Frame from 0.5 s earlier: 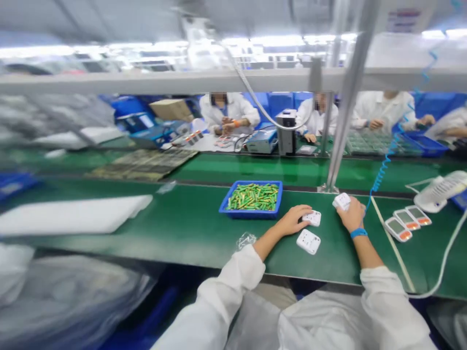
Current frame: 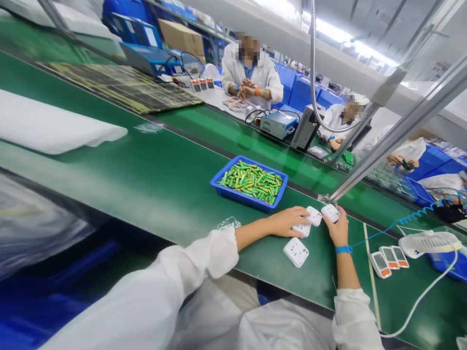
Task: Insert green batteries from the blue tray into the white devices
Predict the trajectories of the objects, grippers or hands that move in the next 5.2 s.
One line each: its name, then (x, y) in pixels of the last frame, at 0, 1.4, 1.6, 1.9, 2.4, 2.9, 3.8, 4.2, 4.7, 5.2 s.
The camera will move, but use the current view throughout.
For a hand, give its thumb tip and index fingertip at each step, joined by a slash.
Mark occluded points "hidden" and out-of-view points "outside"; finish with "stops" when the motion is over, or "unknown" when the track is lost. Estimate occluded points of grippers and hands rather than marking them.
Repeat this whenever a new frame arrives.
white square device: (331, 213) hidden hidden (304, 199) stops
green and gold battery: hidden (260, 181) (273, 183) (320, 204) (310, 201) stops
right hand: (324, 214)/(334, 206) (261, 181)/(255, 181) (271, 184)/(266, 180) (319, 203)/(320, 202) (311, 205)/(307, 202) (311, 207)/(307, 202) (312, 198)/(314, 197) (311, 200)/(310, 198) (315, 205)/(313, 194) (317, 215)/(308, 198)

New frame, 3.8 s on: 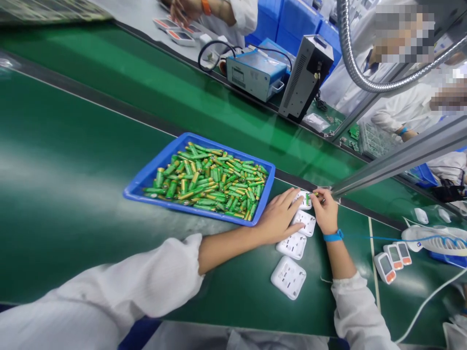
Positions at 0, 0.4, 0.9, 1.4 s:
right hand: (311, 195)/(313, 193) (310, 198)/(308, 194) (314, 204)/(312, 189) (316, 215)/(306, 194)

